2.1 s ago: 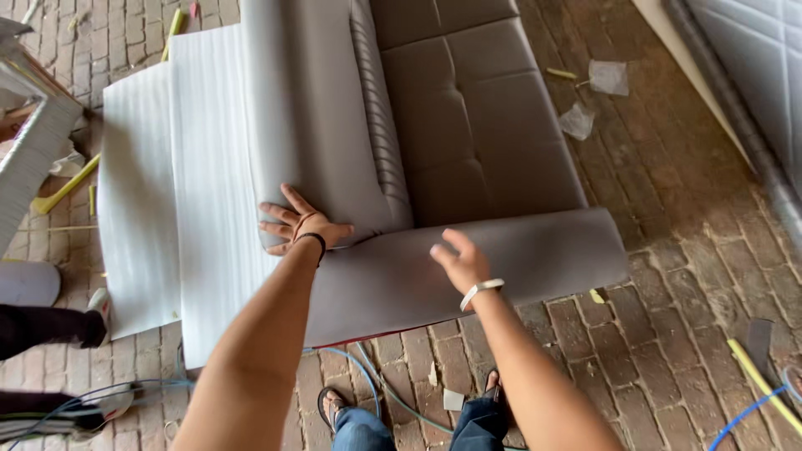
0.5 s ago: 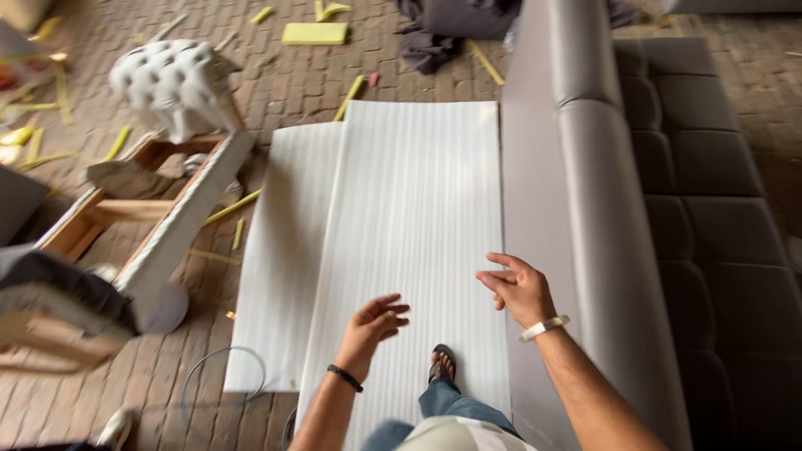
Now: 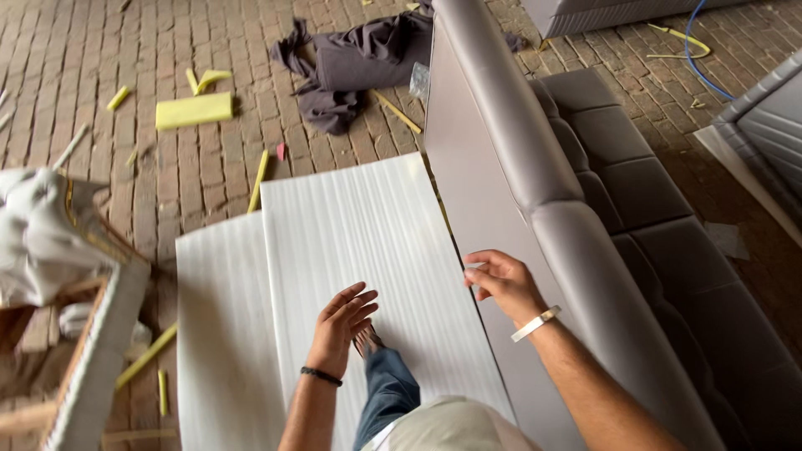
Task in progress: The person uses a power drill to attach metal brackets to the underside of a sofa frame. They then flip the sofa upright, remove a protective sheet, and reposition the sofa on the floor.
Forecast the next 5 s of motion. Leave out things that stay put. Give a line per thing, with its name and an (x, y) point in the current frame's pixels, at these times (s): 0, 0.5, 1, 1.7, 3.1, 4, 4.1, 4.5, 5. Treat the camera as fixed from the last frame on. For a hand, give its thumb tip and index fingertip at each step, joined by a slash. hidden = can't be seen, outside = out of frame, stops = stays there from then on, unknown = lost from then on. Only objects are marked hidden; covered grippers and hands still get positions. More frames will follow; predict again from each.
left hand: (356, 298)/(365, 285) (391, 156)/(403, 151) (388, 55)/(397, 56) outside/(441, 3) outside outside outside outside (784, 7)/(757, 40)
right hand: (471, 273)/(469, 267) (506, 139)/(493, 157) (485, 45)/(480, 52) (510, 28)/(511, 34) outside outside/(679, 17) outside/(693, 23) (701, 6)/(703, 33) (691, 15)/(695, 41)

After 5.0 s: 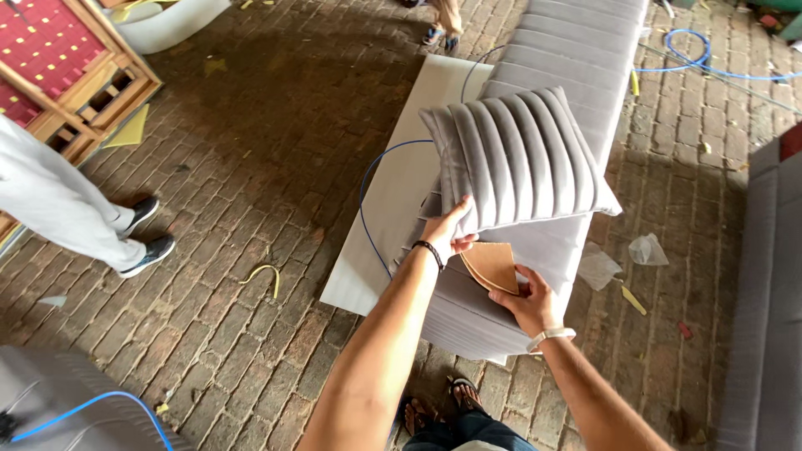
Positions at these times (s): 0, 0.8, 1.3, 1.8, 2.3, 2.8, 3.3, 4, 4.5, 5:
grey ribbed cushion: (520, 160) (416, 178) (368, 232) (207, 249) (207, 249) (207, 249) (207, 249) (207, 249) hidden hidden
stack of quarter-round wooden pieces: (491, 267) (590, 186) (570, 118) (496, 155) (420, 193) (382, 185) (382, 185) (382, 185) hidden hidden
left hand: (469, 199)/(471, 215) (395, 236)/(399, 246) (363, 267)/(368, 273) (385, 315)/(388, 318) (395, 270)/(403, 269) (391, 293)/(395, 296) (407, 283)/(409, 284) (401, 234)/(403, 238) (406, 205)/(409, 208) (427, 157)/(430, 162)
right hand: (491, 296)/(515, 267) (565, 239)/(582, 212) (568, 149)/(579, 133) (573, 134)/(563, 134) (443, 232)/(437, 205) (449, 251)/(443, 233) (490, 208)/(494, 198) (495, 181)/(504, 173) (536, 195)/(558, 177) (550, 182)/(595, 174)

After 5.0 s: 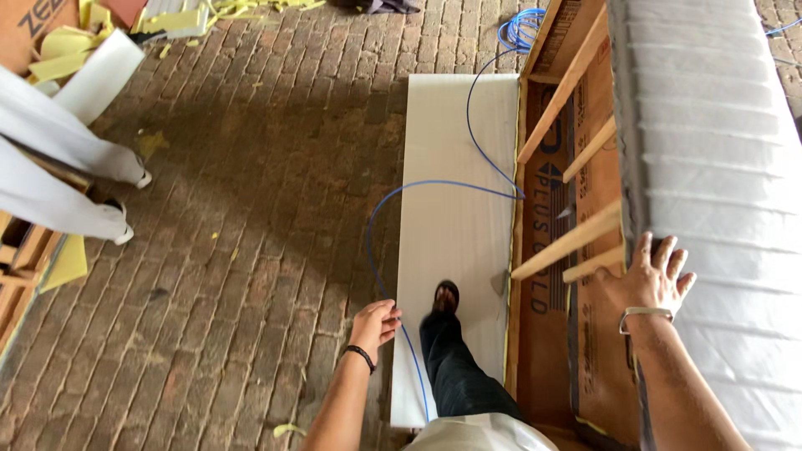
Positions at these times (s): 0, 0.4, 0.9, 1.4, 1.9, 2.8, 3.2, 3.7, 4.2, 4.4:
left hand: (387, 305)/(392, 303) (382, 242)/(387, 243) (412, 205)/(418, 206) (388, 182)/(392, 185) (392, 136)/(396, 140) (414, 98)/(418, 102) (416, 82)/(418, 87) (415, 81)/(419, 85) (455, 101)/(459, 105) (448, 125)/(453, 130)
right hand: (592, 268)/(650, 230) (571, 232)/(629, 205) (572, 183)/(619, 141) (630, 183)/(643, 156) (635, 66)/(677, 64) (590, 35)/(635, 18) (643, 65)/(684, 63) (667, 94)/(692, 109) (528, 105)/(573, 92) (518, 136)/(572, 117)

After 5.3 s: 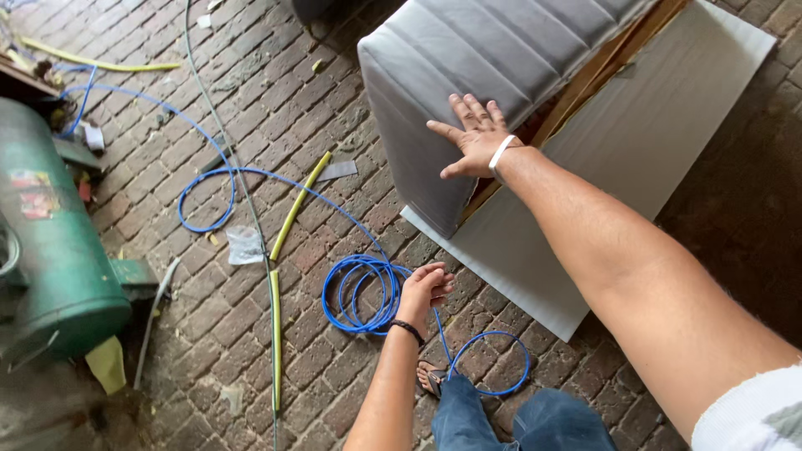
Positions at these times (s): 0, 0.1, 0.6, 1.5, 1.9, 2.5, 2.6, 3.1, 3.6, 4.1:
long grey upholstered box frame with plywood interior: (501, 81) (501, 81) (501, 81) outside outside outside outside outside outside outside
left hand: (435, 272)/(440, 266) (428, 260)/(432, 254) (405, 142)/(400, 120) (414, 168)/(405, 107) (426, 163)/(423, 98) (467, 101)/(467, 59) (476, 101)/(475, 57) (474, 72)/(478, 23) (473, 69)/(476, 20) (467, 60)/(463, 16)
right hand: (445, 177)/(431, 120) (433, 168)/(422, 113) (495, 114)/(513, 87) (592, 81)/(624, 90) (592, 48)/(633, 51) (524, 91)/(582, 99) (517, 108)/(564, 128) (512, 108)/(520, 132) (509, 108)/(509, 133) (504, 82)/(492, 129)

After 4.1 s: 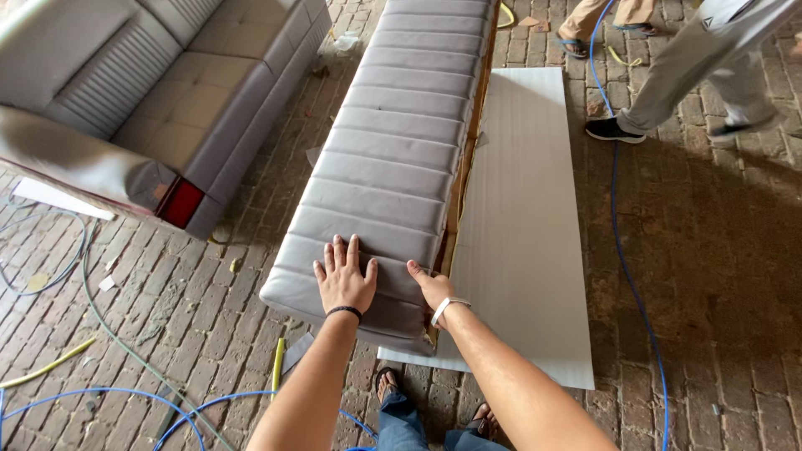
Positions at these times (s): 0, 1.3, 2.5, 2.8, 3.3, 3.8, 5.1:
long grey upholstered box frame with plywood interior: (395, 157) (329, 200) (317, 236) (302, 267) (341, 276) (511, 296) (568, 325)
left hand: (374, 261)/(352, 236) (298, 258)/(283, 234) (319, 344)/(309, 342) (286, 353)/(279, 353) (301, 376)/(301, 370) (416, 395)/(422, 385) (459, 437)/(456, 408)
right hand: (410, 261)/(418, 290) (322, 285)/(331, 293) (341, 315)/(340, 307) (359, 392)/(354, 361) (388, 398)/(380, 388) (514, 436)/(518, 419) (548, 443)/(551, 423)

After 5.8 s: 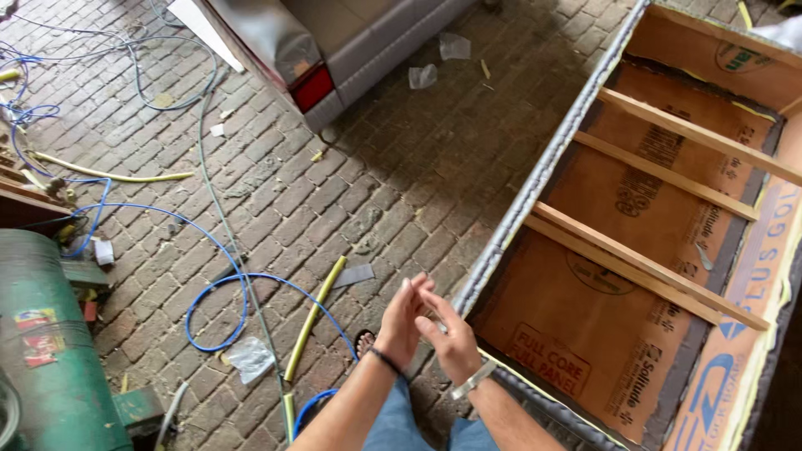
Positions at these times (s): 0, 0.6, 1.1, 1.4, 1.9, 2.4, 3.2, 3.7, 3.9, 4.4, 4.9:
blue pneumatic staple gun: hidden hidden hidden hidden (50, 69) (50, 69) (50, 69) (78, 127) (77, 127) (8, 29) (2, 6)
left hand: (406, 285)/(425, 278) (343, 128)/(354, 127) (410, 43)/(396, 56) (364, 29)/(348, 47) (310, 19)/(300, 29) outside/(216, 17) (112, 39)/(125, 55) (93, 131)/(112, 141) (92, 131)/(106, 141) (55, 45)/(45, 49) (48, 37)/(23, 43)
right hand: (422, 324)/(425, 298) (365, 129)/(356, 129) (408, 43)/(394, 69) (377, 1)/(360, 38) outside/(294, 22) outside/(203, 4) outside/(108, 3) (71, 17)/(73, 29) (63, 32)/(67, 43) (47, 56)/(54, 66) (22, 23)/(29, 41)

